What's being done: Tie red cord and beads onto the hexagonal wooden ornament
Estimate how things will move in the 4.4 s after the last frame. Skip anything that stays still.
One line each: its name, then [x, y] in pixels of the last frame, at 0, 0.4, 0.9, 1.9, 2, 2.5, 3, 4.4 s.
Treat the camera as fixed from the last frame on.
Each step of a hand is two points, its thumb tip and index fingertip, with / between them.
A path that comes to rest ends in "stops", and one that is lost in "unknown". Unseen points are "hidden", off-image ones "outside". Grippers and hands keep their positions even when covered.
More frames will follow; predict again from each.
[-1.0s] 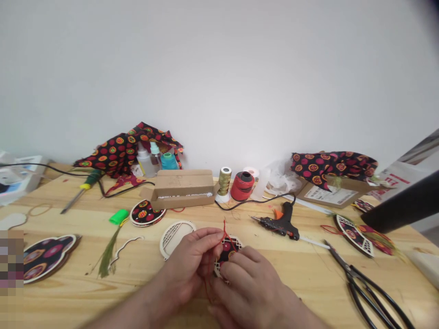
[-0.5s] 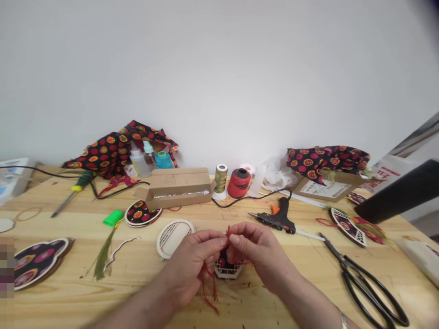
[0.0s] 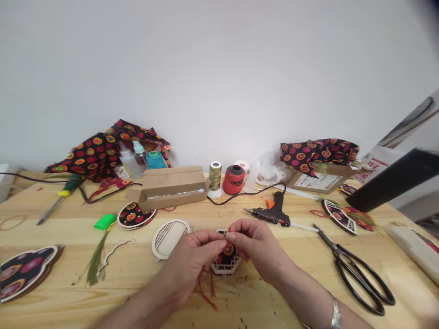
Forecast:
red cord: [226, 236] [228, 233] [227, 233] [229, 232] [229, 231] [227, 233] [232, 234] [233, 227]
left hand: [229, 241]/[233, 244] [229, 238]/[234, 237] [229, 237]/[235, 238] [228, 236]/[225, 235] [227, 234]/[224, 239] [224, 236]/[224, 246] [229, 243]/[230, 250] [232, 237]/[236, 220]
right hand: [225, 233]/[230, 237] [227, 230]/[232, 235] [226, 229]/[229, 239] [232, 227]/[235, 233] [232, 228]/[234, 233] [232, 229]/[232, 235] [235, 226]/[236, 231] [231, 226]/[236, 232]

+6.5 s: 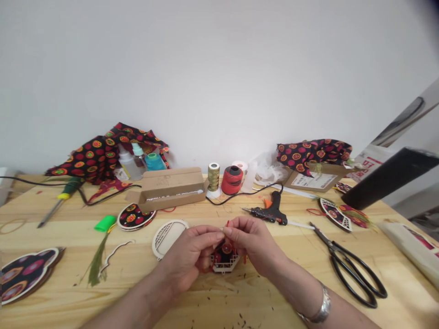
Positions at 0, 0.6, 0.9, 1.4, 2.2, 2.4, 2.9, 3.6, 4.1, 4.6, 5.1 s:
red cord: [226, 229] [225, 230] [226, 230] [226, 231] [219, 223] [219, 224] [221, 225] [226, 229] stops
left hand: [224, 233]/[225, 239] [223, 233]/[226, 239] [225, 230]/[226, 240] [226, 236]/[222, 244] [218, 223]/[220, 232] [218, 221]/[220, 233] [220, 225]/[221, 227] [226, 233]/[230, 239] [227, 234]/[229, 242] [225, 232]/[228, 238] [227, 232]/[230, 237]
right hand: [224, 228]/[228, 233] [224, 229]/[229, 234] [224, 228]/[229, 233] [226, 232]/[230, 235] [229, 235]/[226, 240] [221, 259]/[216, 260] [230, 221]/[229, 220] [226, 225]/[231, 230] [227, 225]/[231, 230] [224, 230]/[229, 232] [229, 226]/[231, 231]

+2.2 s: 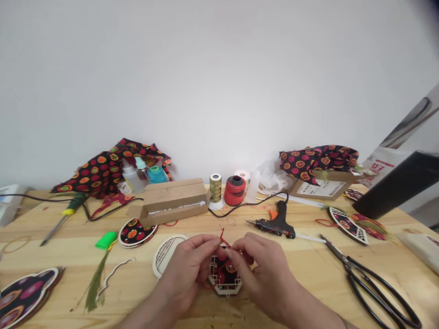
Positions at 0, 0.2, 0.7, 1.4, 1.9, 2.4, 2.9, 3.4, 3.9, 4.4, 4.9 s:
red cord: [222, 239] [221, 240] [224, 242] [230, 247] [230, 247] [230, 246] [232, 245] [235, 246] [238, 245] [234, 244] [231, 248]
left hand: [221, 239]/[223, 249] [220, 238]/[223, 250] [223, 241]/[224, 244] [229, 251]/[233, 257] [231, 251]/[233, 261] [229, 249]/[232, 256] [230, 249]/[235, 255] [236, 259]/[233, 269] [236, 266]/[240, 270] [228, 252]/[231, 232] [233, 253]/[237, 250]
right hand: [232, 253]/[230, 259] [225, 280]/[220, 282] [234, 238]/[232, 235] [229, 242]/[235, 247] [230, 242]/[235, 247] [227, 248]/[232, 250] [233, 242]/[235, 248] [238, 236]/[238, 244] [238, 233]/[245, 242] [231, 242]/[238, 251] [229, 246]/[235, 252]

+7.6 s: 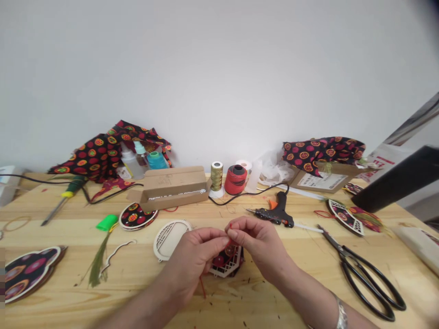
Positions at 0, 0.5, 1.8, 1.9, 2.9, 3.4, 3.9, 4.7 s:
red cord: [228, 234] [232, 234] [230, 233] [230, 233] [236, 229] [237, 229] [233, 231] [232, 237]
left hand: [232, 237]/[234, 241] [234, 237]/[237, 240] [228, 235]/[230, 242] [227, 235]/[229, 244] [238, 246]/[238, 253] [225, 244]/[230, 244] [232, 239]/[237, 228] [233, 241]/[234, 247]
right hand: [229, 232]/[231, 235] [232, 226]/[236, 234] [227, 233]/[233, 235] [228, 232]/[233, 235] [240, 224]/[240, 232] [238, 220]/[244, 228] [233, 230]/[238, 237] [228, 237]/[235, 239]

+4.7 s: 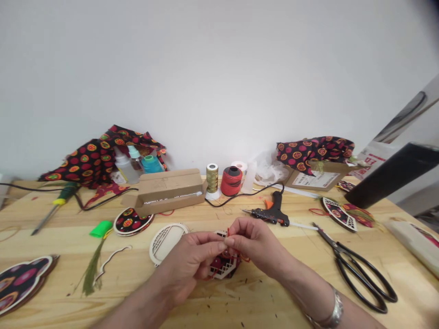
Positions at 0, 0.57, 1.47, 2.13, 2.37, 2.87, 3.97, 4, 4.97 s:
red cord: [228, 239] [224, 235] [216, 228] [224, 234] [227, 236] [229, 234] [226, 232] [227, 232] [230, 231]
left hand: [228, 242]/[229, 249] [224, 236]/[225, 243] [216, 229]/[215, 236] [225, 237]/[228, 238] [229, 238]/[232, 243] [228, 237]/[234, 236] [224, 235]/[228, 245] [224, 235]/[228, 245] [230, 242]/[230, 251]
right hand: [223, 239]/[230, 241] [225, 227]/[225, 238] [220, 277]/[215, 275] [222, 233]/[226, 233] [225, 230]/[229, 236] [229, 228]/[233, 234] [225, 234]/[229, 239] [226, 233]/[229, 239] [233, 228]/[232, 235]

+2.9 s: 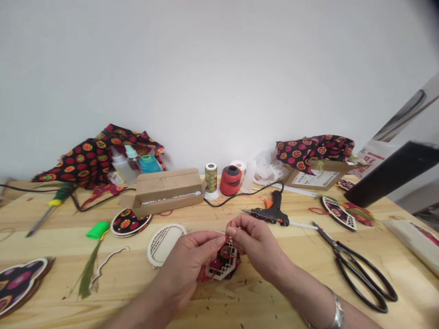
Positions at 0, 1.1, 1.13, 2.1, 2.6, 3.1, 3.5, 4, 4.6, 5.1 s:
red cord: [228, 235] [226, 233] [226, 233] [229, 231] [230, 236] [222, 234] [226, 237] [224, 237] [224, 236] [224, 243]
left hand: [228, 237]/[233, 237] [223, 236]/[228, 245] [223, 236]/[228, 246] [229, 242]/[230, 252] [230, 247]/[234, 253] [195, 214]/[196, 229] [226, 246]/[227, 223] [223, 241]/[231, 237] [226, 241]/[229, 243] [227, 248]/[228, 249]
right hand: [228, 228]/[232, 235] [224, 234]/[228, 240] [225, 234]/[228, 240] [232, 228]/[232, 236] [228, 227]/[237, 232] [228, 230]/[236, 235] [227, 235]/[232, 240] [225, 236]/[229, 242] [225, 237]/[231, 242] [222, 242]/[230, 242]

